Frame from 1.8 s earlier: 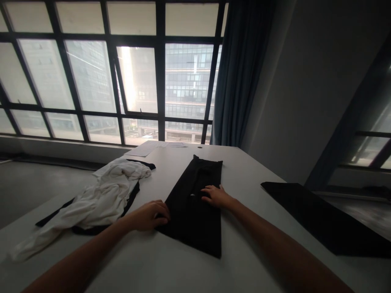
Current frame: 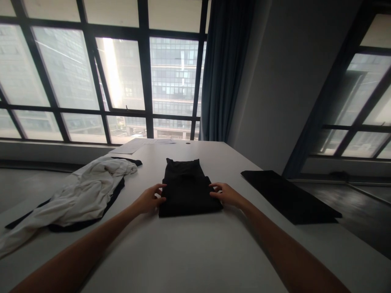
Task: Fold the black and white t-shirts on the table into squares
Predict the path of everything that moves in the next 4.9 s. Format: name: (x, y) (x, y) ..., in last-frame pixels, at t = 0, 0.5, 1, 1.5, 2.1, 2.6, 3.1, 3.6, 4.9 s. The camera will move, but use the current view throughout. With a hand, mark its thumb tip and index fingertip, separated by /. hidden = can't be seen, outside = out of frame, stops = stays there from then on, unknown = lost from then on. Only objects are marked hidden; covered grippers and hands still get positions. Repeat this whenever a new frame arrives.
black t-shirt: (188, 190) (188, 189) (188, 188) (187, 186) (187, 187) (188, 187) (188, 188) (188, 188) (178, 195)
left hand: (166, 199)/(167, 187) (167, 194)/(167, 189) (167, 187)/(167, 179) (164, 195)/(170, 189) (169, 183)/(167, 178) (167, 178)/(169, 173) (162, 202)/(171, 198) (162, 198)/(170, 198) (162, 193)/(157, 183)
right hand: (210, 193)/(209, 186) (207, 192)/(206, 182) (209, 181)/(205, 174) (209, 191)/(204, 188) (201, 186)/(201, 177) (209, 181)/(206, 174) (218, 194)/(207, 189) (216, 192)/(208, 193) (198, 193)/(194, 187)

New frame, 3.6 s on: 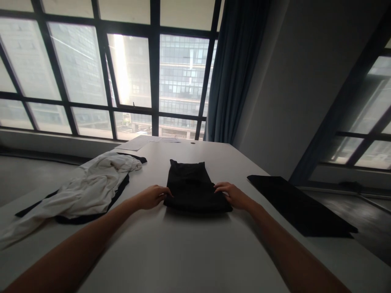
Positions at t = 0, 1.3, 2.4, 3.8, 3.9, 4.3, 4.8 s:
black t-shirt: (194, 189) (184, 195) (185, 194) (243, 163) (244, 162) (246, 167) (246, 167)
white t-shirt: (104, 177) (104, 177) (104, 177) (104, 177) (104, 177) (104, 177) (116, 178)
left hand: (167, 197)/(174, 198) (166, 192)/(161, 182) (177, 206)/(177, 189) (169, 198)/(170, 188) (169, 198)/(170, 188) (146, 177)/(144, 172) unknown
right hand: (222, 195)/(213, 195) (203, 194)/(199, 188) (193, 201)/(193, 189) unknown

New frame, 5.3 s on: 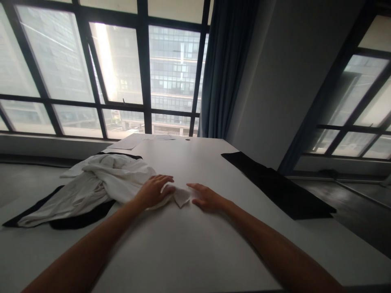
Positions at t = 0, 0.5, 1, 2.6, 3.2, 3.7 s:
white t-shirt: (128, 179) (139, 183) (164, 193) (157, 180) (168, 175) (182, 187)
left hand: (172, 188)/(173, 183) (140, 173)/(141, 175) (186, 209)/(186, 207) (148, 171)/(146, 173) (138, 172)/(137, 172) (154, 177)/(155, 175)
right hand: (193, 201)/(187, 184) (190, 201)/(186, 186) (194, 208)/(185, 193) (220, 181)/(220, 178) (226, 180)/(225, 182) (230, 178)/(223, 174)

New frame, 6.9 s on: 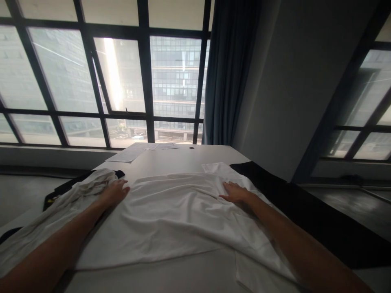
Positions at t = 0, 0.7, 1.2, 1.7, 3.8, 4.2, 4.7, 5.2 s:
white t-shirt: hidden (187, 213) (191, 214) (191, 210) (194, 209) (196, 216) (190, 210) (189, 211)

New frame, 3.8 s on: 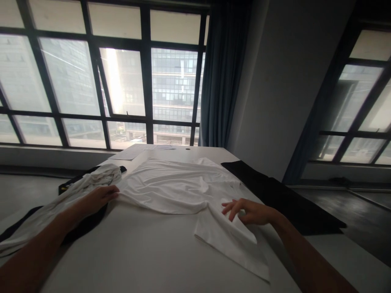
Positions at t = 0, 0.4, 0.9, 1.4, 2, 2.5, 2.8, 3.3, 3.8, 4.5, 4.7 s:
white t-shirt: (185, 191) (186, 198) (181, 195) (181, 196) (180, 201) (178, 198) (178, 198) (178, 199) (174, 197) (169, 193) (168, 194)
left hand: (119, 195)/(117, 198) (119, 218)/(114, 217) (122, 189)/(120, 192) (105, 215)/(113, 202) (106, 212)/(112, 201) (115, 192)/(114, 189) (118, 199)/(118, 194) (121, 195)/(118, 198) (120, 199)/(119, 200) (116, 196)/(115, 197) (118, 194)/(119, 190)

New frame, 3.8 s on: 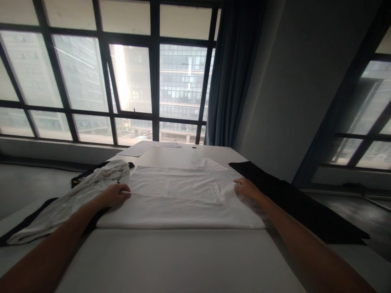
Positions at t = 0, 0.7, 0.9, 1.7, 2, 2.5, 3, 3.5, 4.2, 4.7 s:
white t-shirt: (184, 195) (178, 191) (177, 193) (192, 194) (188, 199) (188, 199) (181, 198) (179, 196) (187, 208) (187, 208)
left hand: (130, 194)/(128, 196) (126, 191)/(125, 192) (128, 189)/(129, 186) (148, 206)/(151, 193) (146, 214)/(150, 196) (146, 194)/(145, 193) (150, 172)/(151, 172) (147, 166)/(148, 167) (135, 188)/(137, 189) (136, 186)/(135, 188)
right hand: (236, 187)/(233, 182) (226, 172)/(226, 172) (219, 182)/(221, 176) (253, 205)/(251, 199) (244, 195)/(250, 201) (228, 191)/(231, 194) (208, 167)/(206, 165) (212, 164)/(210, 162) (239, 208)/(229, 196) (236, 194)/(248, 201)

